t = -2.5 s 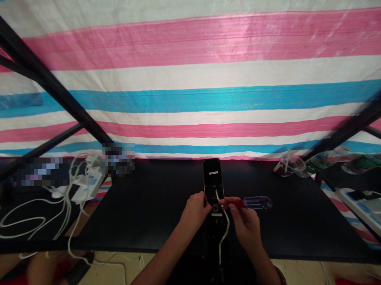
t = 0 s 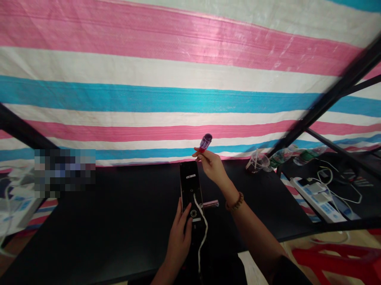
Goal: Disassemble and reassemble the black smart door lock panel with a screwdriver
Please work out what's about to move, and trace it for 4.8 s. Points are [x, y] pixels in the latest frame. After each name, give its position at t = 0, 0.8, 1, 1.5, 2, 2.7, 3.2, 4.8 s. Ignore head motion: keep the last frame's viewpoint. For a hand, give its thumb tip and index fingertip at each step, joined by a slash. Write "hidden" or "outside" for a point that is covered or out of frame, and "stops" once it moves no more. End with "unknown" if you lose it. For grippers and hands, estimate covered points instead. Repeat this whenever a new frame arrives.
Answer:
screwdriver with purple and red handle: [202, 150] [203, 147] [203, 150] [201, 147] [203, 149] [209, 149] [227, 170] [225, 191]
left hand: [189, 218]/[191, 204] [189, 219]/[191, 204] [189, 219]/[191, 204] [189, 218]/[191, 204] [189, 218]/[191, 203] [189, 219]/[190, 205] [181, 201]/[182, 193] [175, 219]/[176, 212]
right hand: [197, 155]/[191, 152] [200, 150]/[196, 148] [197, 151]/[196, 152] [198, 152]/[198, 152] [198, 152]/[198, 152] [204, 153]/[201, 151] [218, 173]/[216, 172] [190, 192]/[186, 190]

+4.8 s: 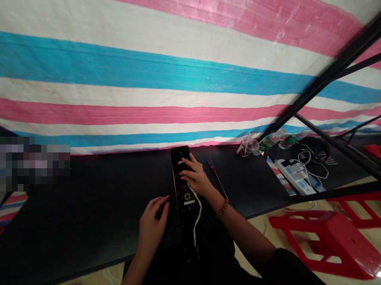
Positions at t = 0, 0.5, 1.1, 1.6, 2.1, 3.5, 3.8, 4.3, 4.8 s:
black lock back plate: [188, 199] [215, 195] [252, 188] [239, 191] stops
small metal plate with round hole: hidden hidden [166, 210] [162, 214] [159, 215] stops
left hand: [168, 204]/[168, 198] [187, 200]/[188, 191] [166, 210]/[165, 202] [163, 204]/[162, 199] [177, 168]/[177, 168] [185, 221]/[176, 208] [187, 228]/[179, 211] [185, 219]/[179, 206] [185, 217]/[177, 201]

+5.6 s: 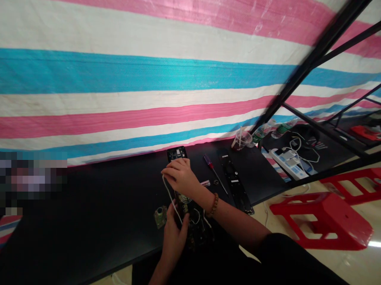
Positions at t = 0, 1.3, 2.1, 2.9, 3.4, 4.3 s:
white connector cable: [205, 216] [211, 206] [212, 191] stops
right hand: [165, 176]/[160, 175] [189, 167]/[183, 167] [180, 186]/[180, 186] [179, 187]/[177, 188] [181, 189]/[178, 191] [173, 189]/[169, 189]

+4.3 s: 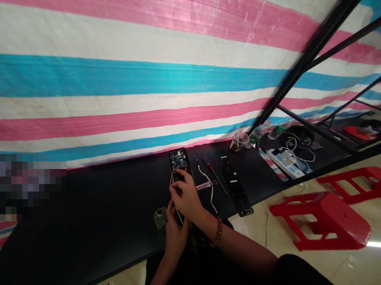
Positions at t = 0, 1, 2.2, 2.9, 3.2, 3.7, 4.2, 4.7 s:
left hand: [187, 213]/[174, 200] [182, 210]/[176, 199] [183, 211]/[178, 201] [186, 206]/[180, 192] [186, 200]/[174, 185] [187, 200]/[176, 190] stops
right hand: [173, 188]/[169, 189] [211, 187]/[207, 181] [216, 187]/[212, 181] [214, 188]/[211, 183] stops

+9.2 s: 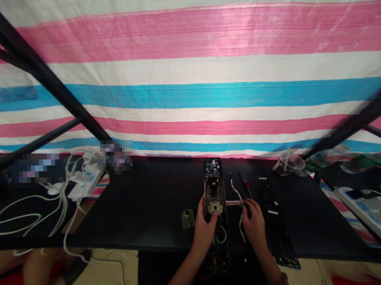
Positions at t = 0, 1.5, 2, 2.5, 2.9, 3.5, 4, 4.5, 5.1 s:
left hand: [216, 210]/[205, 196] [211, 213]/[205, 198] [207, 212]/[205, 199] [207, 212]/[203, 198] [205, 211]/[203, 198] [200, 209]/[201, 197] [202, 210]/[205, 199] [199, 209]/[204, 199] [203, 209]/[204, 200]
right hand: [244, 207]/[242, 202] [244, 210]/[242, 202] [223, 203]/[222, 189] [222, 204]/[221, 190] [222, 200]/[220, 187] [220, 192]/[217, 183] [221, 189]/[216, 182] [220, 194]/[218, 185] [222, 197]/[218, 188]

